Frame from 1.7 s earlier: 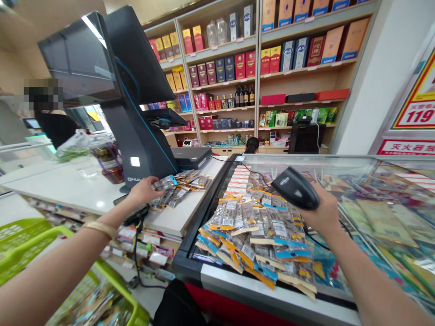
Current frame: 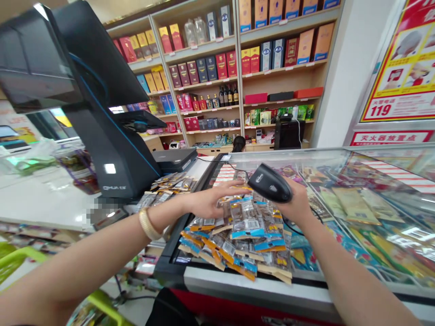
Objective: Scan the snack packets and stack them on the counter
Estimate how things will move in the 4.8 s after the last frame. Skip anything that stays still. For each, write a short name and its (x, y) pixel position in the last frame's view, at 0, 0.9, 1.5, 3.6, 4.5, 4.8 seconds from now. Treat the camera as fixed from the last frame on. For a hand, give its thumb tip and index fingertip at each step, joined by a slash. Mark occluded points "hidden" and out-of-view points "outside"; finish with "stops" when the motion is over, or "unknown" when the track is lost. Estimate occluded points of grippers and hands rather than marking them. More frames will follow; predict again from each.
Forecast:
black handheld barcode scanner: (270, 184) (270, 187) (264, 190) (269, 190) (263, 192) (260, 194)
clear snack packet with cream ends: hidden (161, 182) (205, 179) (217, 213) stops
clear snack packet with cream ends: hidden hidden hidden hidden (199, 185) (219, 190)
left hand: (220, 209)/(249, 193) (167, 180)/(158, 177) (196, 191)/(199, 168) unknown
right hand: (272, 195)/(270, 188) (271, 196)/(269, 188) (263, 200)/(264, 193) (273, 200)/(272, 195) (261, 203)/(264, 193) (259, 205)/(261, 197)

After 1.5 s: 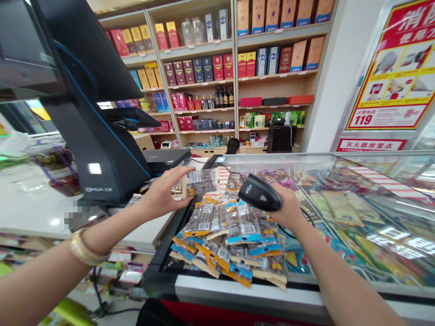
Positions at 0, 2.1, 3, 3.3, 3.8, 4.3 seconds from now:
clear snack packet with cream ends: (200, 182) (212, 218) (212, 218) (212, 218) (212, 218) hidden
clear snack packet with cream ends: hidden hidden (194, 188) (215, 193) (215, 193) (222, 211)
right hand: (258, 204)/(260, 197) (268, 204)/(267, 199) (257, 207)/(259, 197) (255, 209)/(257, 200) (258, 204)/(259, 194) (263, 202)/(260, 193)

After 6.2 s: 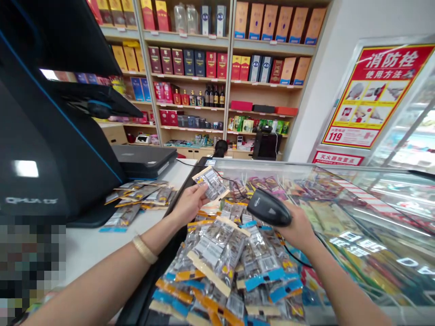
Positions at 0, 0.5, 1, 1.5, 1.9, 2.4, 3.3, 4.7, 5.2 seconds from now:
clear snack packet with cream ends: (211, 183) (208, 193) (209, 216) hidden hidden hidden hidden hidden hidden
clear snack packet with cream ends: hidden hidden hidden hidden (162, 190) (165, 182) (217, 191) hidden hidden
left hand: (208, 185)/(213, 184) (209, 195)/(205, 176) (210, 207)/(212, 205) (168, 189)/(164, 182) (163, 189)/(158, 185) (159, 178)/(164, 177) (210, 194)/(209, 184) (186, 193)/(182, 184) (176, 204)/(166, 195)

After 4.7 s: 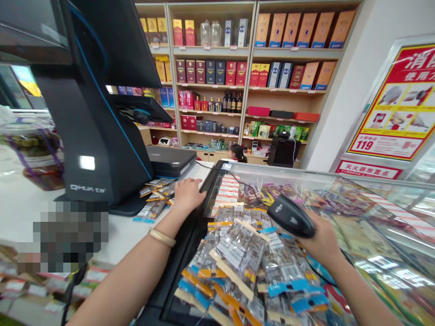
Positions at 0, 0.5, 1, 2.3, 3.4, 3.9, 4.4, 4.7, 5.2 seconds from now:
clear snack packet with cream ends: hidden (194, 195) (196, 180) (232, 185) (245, 205) hidden hidden hidden hidden
clear snack packet with cream ends: hidden hidden hidden hidden (187, 196) (187, 196) (187, 196) (187, 189) (214, 183)
left hand: (206, 193)/(202, 184) (196, 202)/(187, 192) (204, 180)/(198, 174) (230, 192)/(229, 181) (239, 217)/(248, 216) (229, 200)/(236, 198) (178, 192)/(177, 185) (183, 190)/(180, 178) (217, 183)/(212, 178)

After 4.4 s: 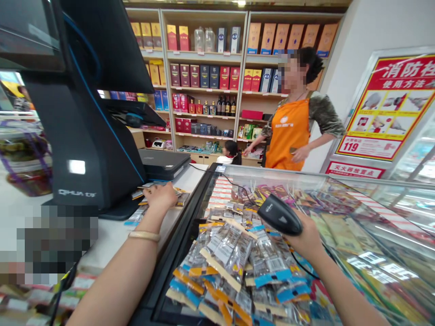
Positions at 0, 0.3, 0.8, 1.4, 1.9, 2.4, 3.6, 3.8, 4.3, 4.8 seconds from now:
clear snack packet with cream ends: (181, 198) (180, 192) (206, 185) (229, 192) (234, 205) (233, 216) stops
clear snack packet with orange ends: hidden hidden hidden hidden hidden hidden (177, 173) (184, 181) (213, 188) (224, 192)
left hand: (172, 195)/(170, 188) (176, 193)/(174, 181) (209, 185)/(205, 180) (225, 201)/(221, 195) (225, 201)/(229, 196) (214, 195)/(219, 193) (172, 175)/(174, 177) (178, 178)/(183, 178) (208, 185)/(212, 188) (218, 193)/(205, 202)

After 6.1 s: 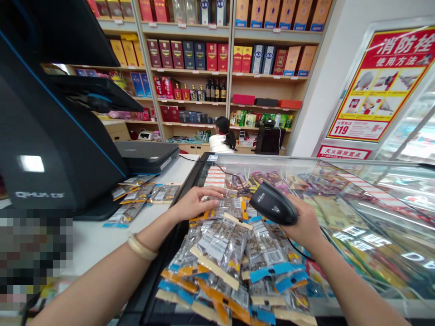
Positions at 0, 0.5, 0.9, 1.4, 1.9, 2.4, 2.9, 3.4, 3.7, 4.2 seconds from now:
black handheld barcode scanner: (273, 204) (273, 205) (273, 203) (273, 202) (265, 205) (273, 202) (295, 205) (285, 205) (278, 207) (276, 209)
clear snack packet with cream ends: (164, 193) (173, 190) (177, 189) (194, 177) (215, 191) (228, 190) (240, 216) stops
clear snack packet with colored ends: hidden hidden hidden hidden hidden hidden hidden hidden (145, 184) (167, 183)
left hand: (221, 205)/(225, 201) (181, 188)/(170, 185) (179, 194)/(175, 187) (191, 172)/(186, 170) (212, 183)/(209, 178) (218, 190)/(224, 180) (226, 210)/(234, 209) (165, 176)/(159, 168) (157, 186)/(148, 183) (171, 191)/(167, 183)
right hand: (276, 212)/(274, 205) (277, 213)/(273, 204) (281, 214)/(274, 204) (278, 212)/(275, 204) (273, 215)/(269, 208) (276, 211)/(273, 202) (287, 213)/(289, 201) (283, 214)/(284, 203) (278, 215)/(278, 209) (274, 216)/(276, 209)

